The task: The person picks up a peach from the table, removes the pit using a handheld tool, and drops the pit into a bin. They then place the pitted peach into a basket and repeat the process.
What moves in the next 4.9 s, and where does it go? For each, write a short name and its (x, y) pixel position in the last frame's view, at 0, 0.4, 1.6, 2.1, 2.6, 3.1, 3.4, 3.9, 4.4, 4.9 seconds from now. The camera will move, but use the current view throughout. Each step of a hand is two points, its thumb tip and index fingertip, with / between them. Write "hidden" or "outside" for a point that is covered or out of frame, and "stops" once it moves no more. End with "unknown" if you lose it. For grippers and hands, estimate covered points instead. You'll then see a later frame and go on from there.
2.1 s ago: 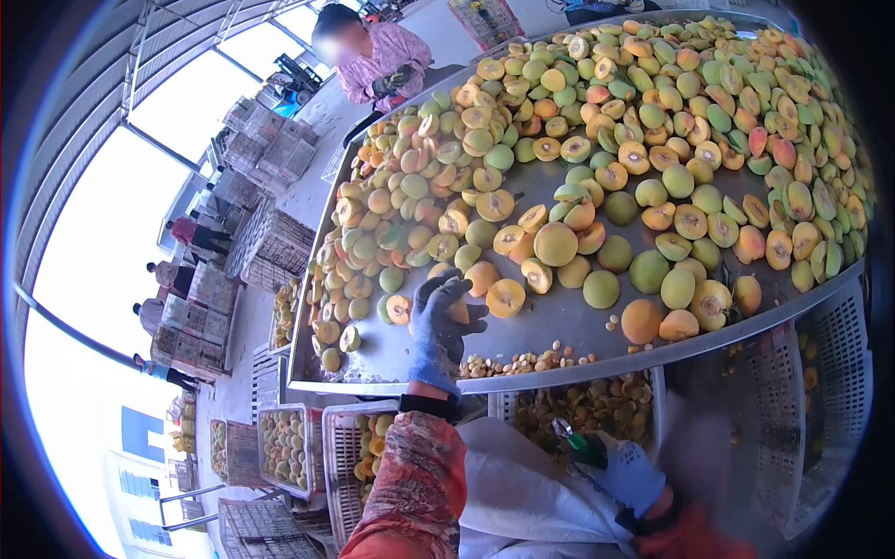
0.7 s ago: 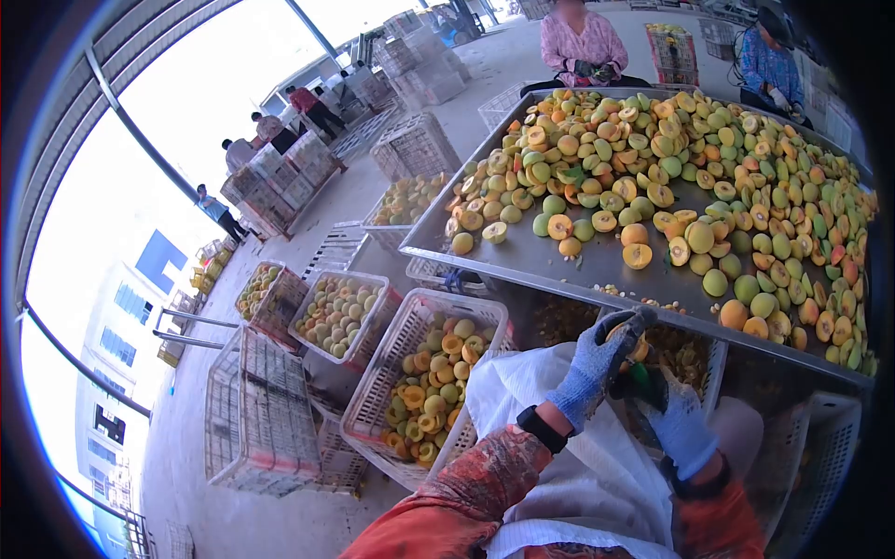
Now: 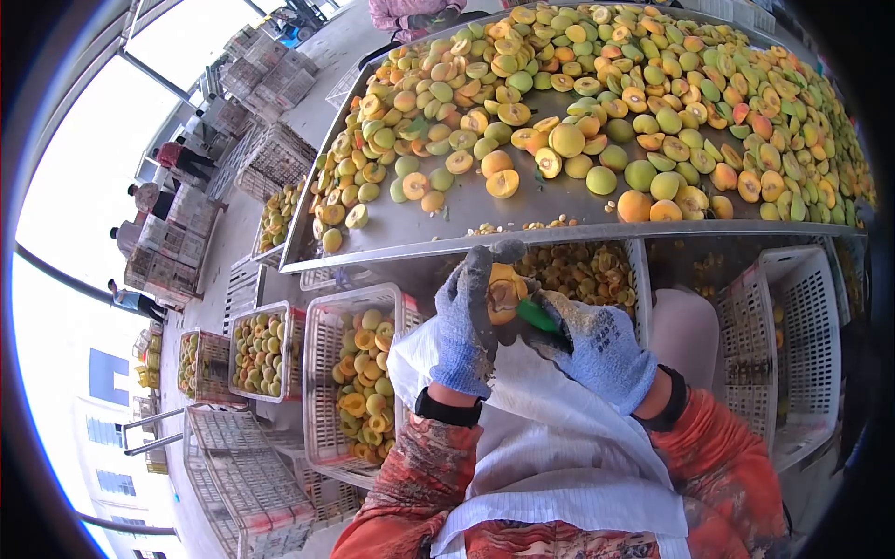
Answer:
green-handled pitting tool: (534, 314) (531, 316) (587, 298) (586, 292) (537, 281) (528, 334) (554, 321) (588, 295) (586, 296) (597, 278)
yellow peach half: (502, 183) (502, 183) (502, 183) (531, 188) (508, 263) (518, 299) (540, 279) (524, 265) hidden hidden
left hand: (480, 254)/(510, 256) (485, 254)/(508, 249) (368, 282)/(361, 278) (531, 186)/(517, 165) (485, 234)/(505, 223) (491, 265)/(494, 251) (523, 264)/(522, 252) (505, 227)/(529, 239) (377, 280)/(370, 255) (557, 177)/(547, 166)
right hand: (537, 340)/(541, 298) (529, 334)/(536, 296) (585, 313)/(600, 308) (582, 308)/(593, 301) (540, 311)/(554, 265) (521, 351)/(516, 358) (543, 337)/(554, 310) (585, 303)/(568, 318) (581, 314)/(591, 299) (593, 289)/(598, 282)

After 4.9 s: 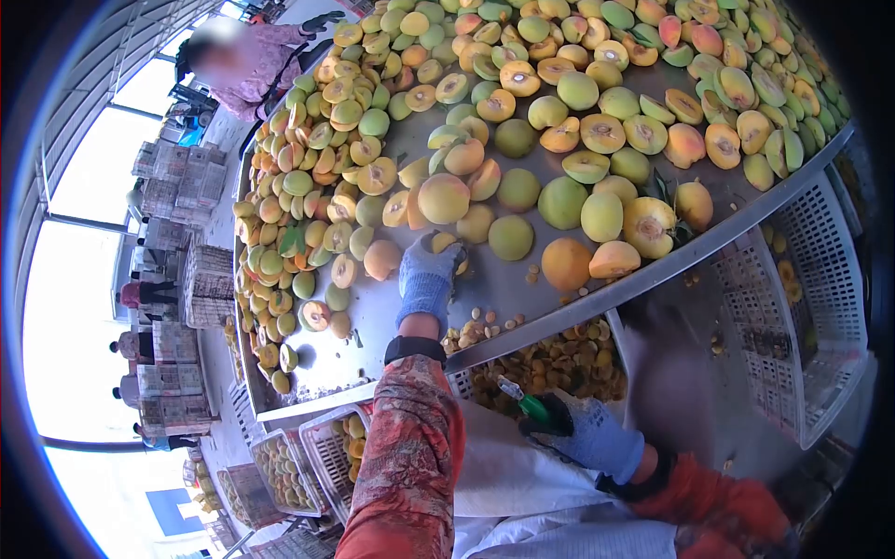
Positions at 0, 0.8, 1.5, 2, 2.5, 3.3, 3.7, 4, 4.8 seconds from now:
green-handled pitting tool: (531, 407) (465, 503) (479, 524) (474, 511) (468, 530) (487, 526) (485, 526) (511, 454) (496, 489)
yellow-green peach half: (447, 250) (407, 549) outside (421, 544) (424, 556) (460, 521) (453, 490) (426, 477) (431, 510)
left hand: (454, 248)/(438, 234) (381, 500)/(430, 485) (427, 516)/(450, 505) (391, 505)/(414, 474) (413, 518)/(426, 491) (457, 478)/(472, 461) (427, 432)/(467, 423) (407, 429)/(434, 411) (421, 455)/(452, 448)
right hand: (527, 432)/(537, 405) (506, 512)/(471, 490) (497, 545)/(490, 514) (480, 534)/(482, 502) outside/(481, 527) (494, 557)/(486, 527) outside/(472, 527) (495, 482)/(499, 453) (502, 505)/(492, 479)

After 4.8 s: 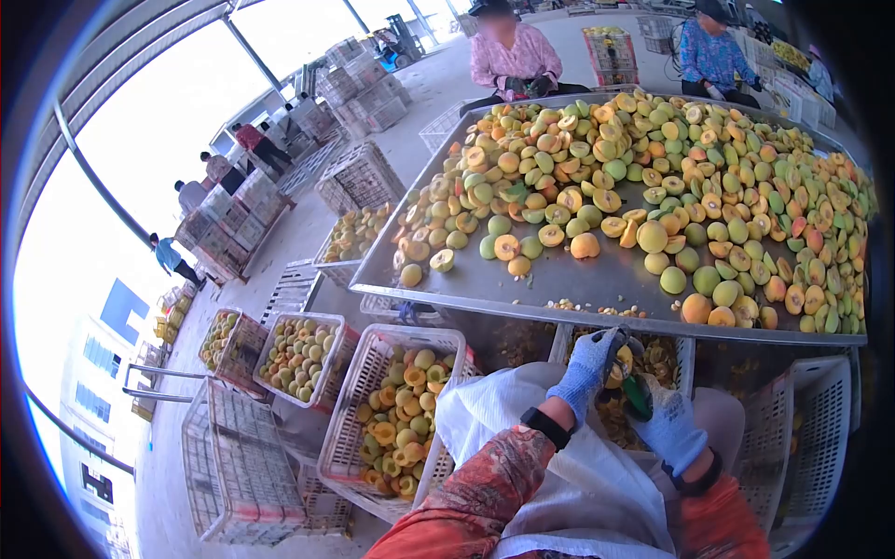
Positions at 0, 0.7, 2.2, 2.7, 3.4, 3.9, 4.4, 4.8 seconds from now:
green-handled pitting tool: (635, 393) (664, 399) (622, 391) (594, 380) (663, 356) (715, 231) (666, 233) (706, 223)
yellow-green peach half: (620, 365) (629, 336) (559, 364) (575, 370) (468, 367) hidden hidden hidden
orange peach half: (585, 246) (585, 246) (585, 246) (585, 246) (585, 246) (585, 246) (619, 274) (601, 289)
left hand: (624, 330)/(633, 343) (631, 306)/(635, 313) (541, 333)/(572, 324) (565, 342)/(583, 332) (474, 351)/(476, 340) (471, 239)/(458, 232) (579, 258)/(580, 244) (640, 291)/(638, 265)
right hand: (629, 411)/(637, 383) (665, 410)/(658, 384) (612, 413)/(625, 381) (612, 406)/(610, 369) (650, 375)/(661, 350) (709, 243)/(714, 233) (667, 241)/(670, 234) (696, 231)/(693, 222)

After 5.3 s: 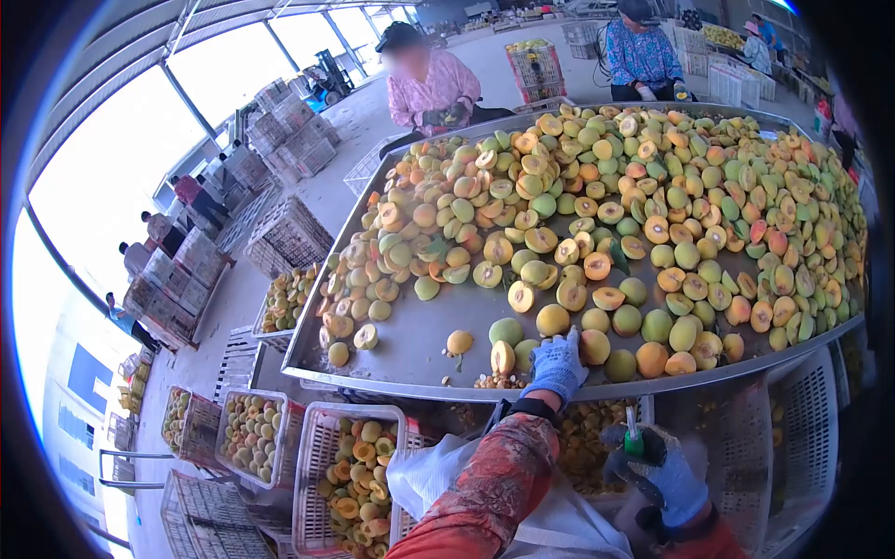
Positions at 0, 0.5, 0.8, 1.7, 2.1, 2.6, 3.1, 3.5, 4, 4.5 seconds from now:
green-handled pitting tool: (633, 440) (590, 495) (580, 509) (586, 515) (576, 511) (547, 526) (558, 517) (555, 532) (559, 508) (562, 507)
orange peach half: (504, 392) (461, 436) (456, 458) (549, 478) (552, 511) (531, 518) (539, 474) (539, 485) (541, 462) (545, 452)
left hand: (585, 366)/(571, 326) (434, 412)/(469, 408) (467, 463)/(464, 434) (538, 457)/(561, 445) (559, 488)/(571, 476) (535, 493)/(541, 485) (542, 476)/(525, 448) (549, 486)/(539, 462) (551, 464)/(536, 439) (550, 448)/(545, 431)
right hand: (623, 454)/(621, 428) (580, 510)/(579, 498) (569, 527)/(569, 511) (579, 535)/(600, 499) (573, 529)/(589, 497) (550, 545)/(538, 544) (543, 531)/(551, 505) outside/(545, 531) (540, 538)/(547, 510) (548, 536)/(551, 504)

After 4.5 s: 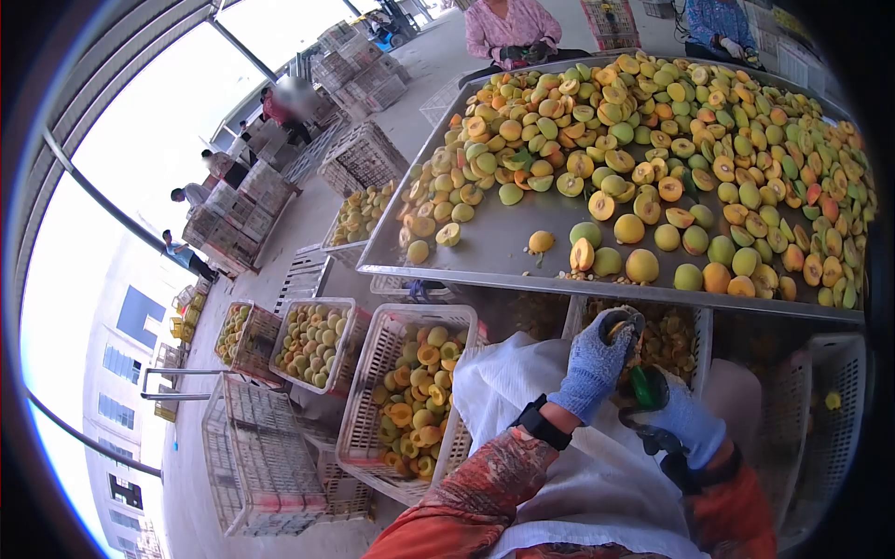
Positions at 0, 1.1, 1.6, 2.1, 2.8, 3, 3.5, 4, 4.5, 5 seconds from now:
green-handled pitting tool: (640, 384) (675, 347) (630, 350) (658, 366) (664, 358) (649, 355) (622, 395) (640, 362) (632, 388) (603, 402)
orange peach half: (624, 333) (607, 314) (610, 337) (476, 353) hidden hidden hidden hidden hidden hidden
pale yellow peach half: (582, 254) (582, 254) (582, 254) (582, 254) (568, 249) (565, 282) (600, 373) (605, 367) (610, 361) (587, 383)
left hand: (630, 325)/(625, 312) (586, 284)/(605, 287) (602, 300)/(611, 298) (484, 326)/(483, 318) (573, 255)/(566, 237) (560, 258)/(580, 255) (595, 344)/(621, 343) (615, 341)/(619, 322) (598, 322)/(620, 320) (582, 361)/(592, 340)
right hand: (625, 415)/(628, 382) (667, 360)/(676, 345) (639, 369)/(642, 333) (651, 386)/(668, 347) (658, 375)/(671, 347) (639, 376)/(657, 344) (614, 421)/(636, 389) (612, 385)/(633, 360) (619, 413)/(642, 391) (582, 428)/(579, 427)

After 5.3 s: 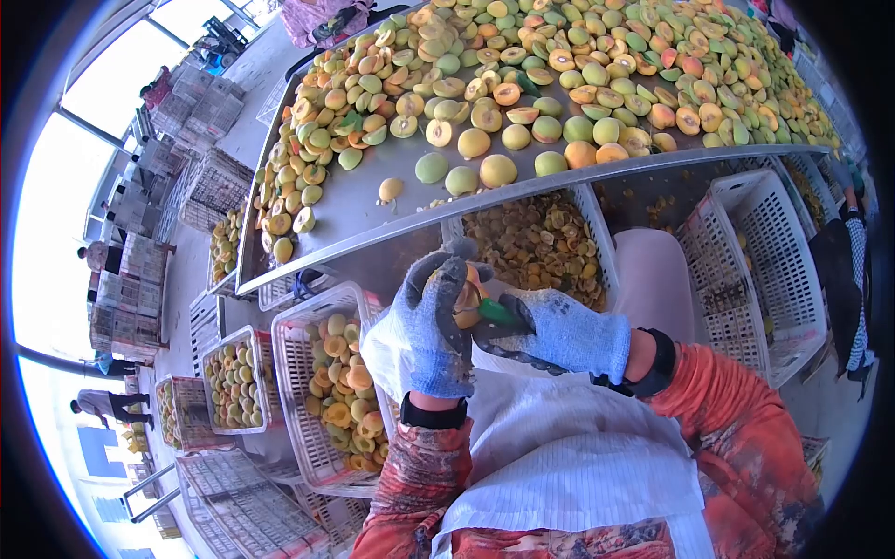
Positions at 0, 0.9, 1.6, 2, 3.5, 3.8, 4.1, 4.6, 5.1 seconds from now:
green-handled pitting tool: (494, 312) (501, 305) (531, 273) (546, 240) (492, 277) (501, 287) (505, 299) (514, 305) (569, 232)
pale yellow peach half: (467, 296) (477, 272) (497, 232) (460, 226) hidden hidden hidden hidden hidden
greenish peach half: (461, 180) (461, 180) (461, 180) (461, 180) (467, 265) (473, 275) (478, 273) (493, 270) (413, 257)
left hand: (449, 263)/(460, 249) (479, 242)/(482, 231) (468, 207)/(502, 208) (426, 211)/(449, 201) (450, 235)/(463, 229) (443, 253)/(458, 241) (454, 241)/(471, 237) (478, 238)/(486, 232) (389, 231)/(413, 224)
right hand: (487, 346)/(489, 311) (499, 340)/(497, 318) (536, 299)/(510, 299) (542, 258)/(550, 232) (493, 306)/(504, 274) (504, 307)/(502, 303) (513, 325)/(513, 284) (518, 348)/(503, 326) (564, 249)/(565, 246)

